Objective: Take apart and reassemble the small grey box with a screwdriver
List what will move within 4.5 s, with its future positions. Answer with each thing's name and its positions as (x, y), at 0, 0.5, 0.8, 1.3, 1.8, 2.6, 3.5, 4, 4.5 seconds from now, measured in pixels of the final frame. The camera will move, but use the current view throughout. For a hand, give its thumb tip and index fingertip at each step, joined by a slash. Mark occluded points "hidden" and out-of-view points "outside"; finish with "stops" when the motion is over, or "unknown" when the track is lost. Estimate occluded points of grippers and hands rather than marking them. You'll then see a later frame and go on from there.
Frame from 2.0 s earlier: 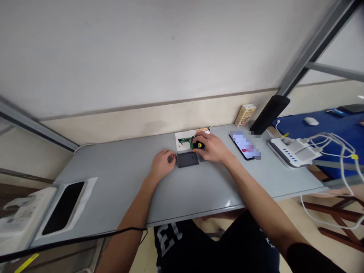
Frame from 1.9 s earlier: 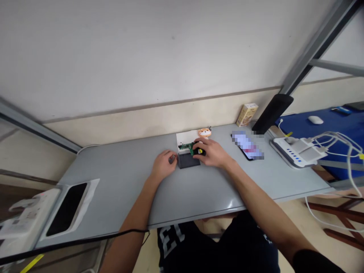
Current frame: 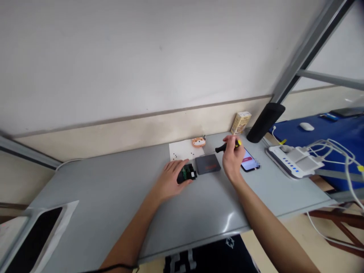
black and yellow screwdriver: (224, 147) (207, 148) (204, 148) (205, 148) (211, 146) (209, 152) (207, 155) (205, 157) (205, 158)
left hand: (191, 179)/(190, 160) (190, 178)/(191, 161) (190, 177)/(191, 162) (191, 177)/(190, 165) (191, 177)/(190, 166) (192, 177)/(189, 167) (186, 169)/(186, 170) stops
right hand: (231, 137)/(222, 141) (208, 142)/(207, 146) (205, 144)/(204, 147) (210, 139)/(207, 146) (217, 136)/(213, 144) (214, 139)/(211, 149) (210, 141)/(208, 151) (207, 144)/(206, 154) (208, 145)/(207, 154)

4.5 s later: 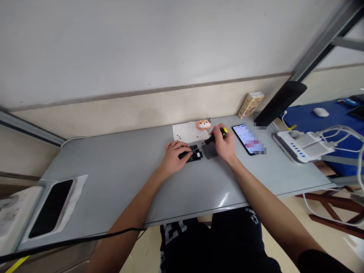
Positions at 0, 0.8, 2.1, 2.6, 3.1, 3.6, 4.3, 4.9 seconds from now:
left hand: (192, 152)/(192, 153) (193, 158)/(194, 144) (192, 159)/(194, 146) (193, 159)/(194, 146) (180, 151)/(180, 150) (179, 151)/(180, 151) (195, 158)/(192, 142) (195, 158)/(196, 145)
right hand: (215, 126)/(212, 136) (209, 131)/(210, 138) (210, 134)/(212, 141) (206, 136)/(209, 143) (209, 134)/(211, 141) stops

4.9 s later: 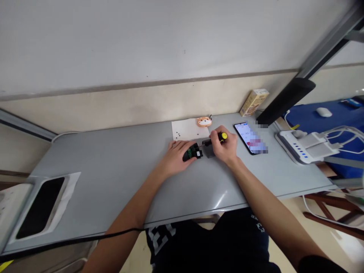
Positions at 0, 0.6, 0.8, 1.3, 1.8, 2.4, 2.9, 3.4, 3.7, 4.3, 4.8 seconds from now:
black and yellow screwdriver: (210, 141) (210, 142) (209, 142) (209, 141) (202, 133) (204, 131) (206, 131) stops
left hand: (195, 157)/(197, 143) (195, 158)/(197, 144) (195, 157)/(197, 144) (195, 158)/(196, 146) (195, 158)/(193, 153) stops
right hand: (212, 132)/(213, 140) (210, 133)/(211, 141) (210, 133)/(212, 141) (207, 133)/(210, 140) (196, 121)/(201, 129) (212, 114)/(200, 120) (216, 114)/(205, 123) (212, 115)/(209, 123) (209, 120)/(209, 123) (209, 120)/(211, 125) (210, 119)/(211, 126)

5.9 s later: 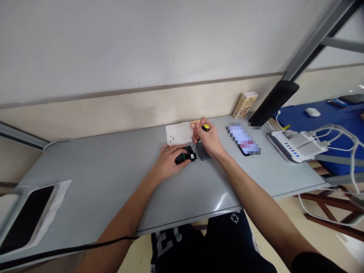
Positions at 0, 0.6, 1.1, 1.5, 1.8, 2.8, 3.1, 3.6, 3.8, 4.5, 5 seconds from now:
black and yellow screwdriver: (199, 136) (200, 131) (200, 134) (201, 135) (197, 132) (195, 132) (201, 131) (204, 127) (198, 130) (195, 133) (196, 133)
left hand: (189, 159)/(187, 154) (189, 159)/(188, 155) (189, 159)/(187, 154) (188, 160)/(187, 154) (188, 159)/(186, 155) (188, 159)/(188, 155) (188, 160)/(189, 154) (176, 147)/(180, 146) stops
right hand: (198, 121)/(200, 129) (203, 117)/(198, 124) (202, 117)/(200, 125) (201, 119)/(203, 128) (204, 116)/(198, 124) (199, 121)/(192, 124) (202, 117)/(206, 126) (207, 117)/(209, 123) (204, 117)/(204, 125) (202, 119)/(201, 127) (201, 119)/(201, 127)

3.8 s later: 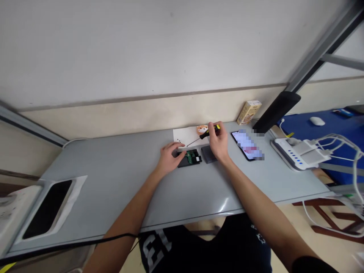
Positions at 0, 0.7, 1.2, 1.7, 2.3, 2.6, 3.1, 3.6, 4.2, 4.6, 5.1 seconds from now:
black and yellow screwdriver: (205, 134) (202, 137) (202, 137) (197, 140) (195, 142) (195, 143) (196, 142) (196, 142) (197, 141) (188, 141) (187, 138)
left hand: (184, 151)/(185, 148) (183, 150)/(185, 151) (183, 151)/(185, 151) (173, 151)/(179, 153) (177, 153)/(181, 154) stops
right hand: (211, 123)/(211, 130) (208, 125)/(208, 132) (208, 125)/(207, 132) (201, 130)/(201, 135) (197, 133)/(197, 137) (197, 134)/(198, 138) (199, 133)/(199, 137) (200, 131)/(201, 137) (200, 131)/(201, 136) (186, 132)/(190, 136) (184, 126)/(189, 132)

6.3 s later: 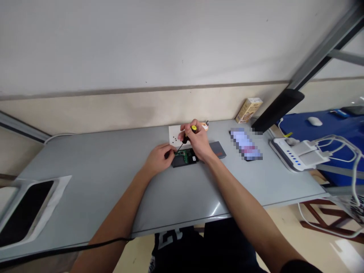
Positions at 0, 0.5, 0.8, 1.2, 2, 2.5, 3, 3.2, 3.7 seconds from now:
left hand: (172, 152)/(177, 152) (172, 152)/(177, 153) (173, 152)/(177, 153) (172, 152)/(177, 153) (172, 152)/(177, 153) (172, 152)/(177, 153) (164, 149)/(169, 148) (87, 168)/(88, 163) (47, 227)/outside
right hand: (186, 125)/(189, 131) (189, 122)/(189, 128) (200, 117)/(187, 122) (191, 122)/(191, 129) (198, 118)/(186, 122) (199, 117)/(188, 126) (193, 121)/(195, 131) (195, 119)/(195, 132) (196, 119)/(195, 131)

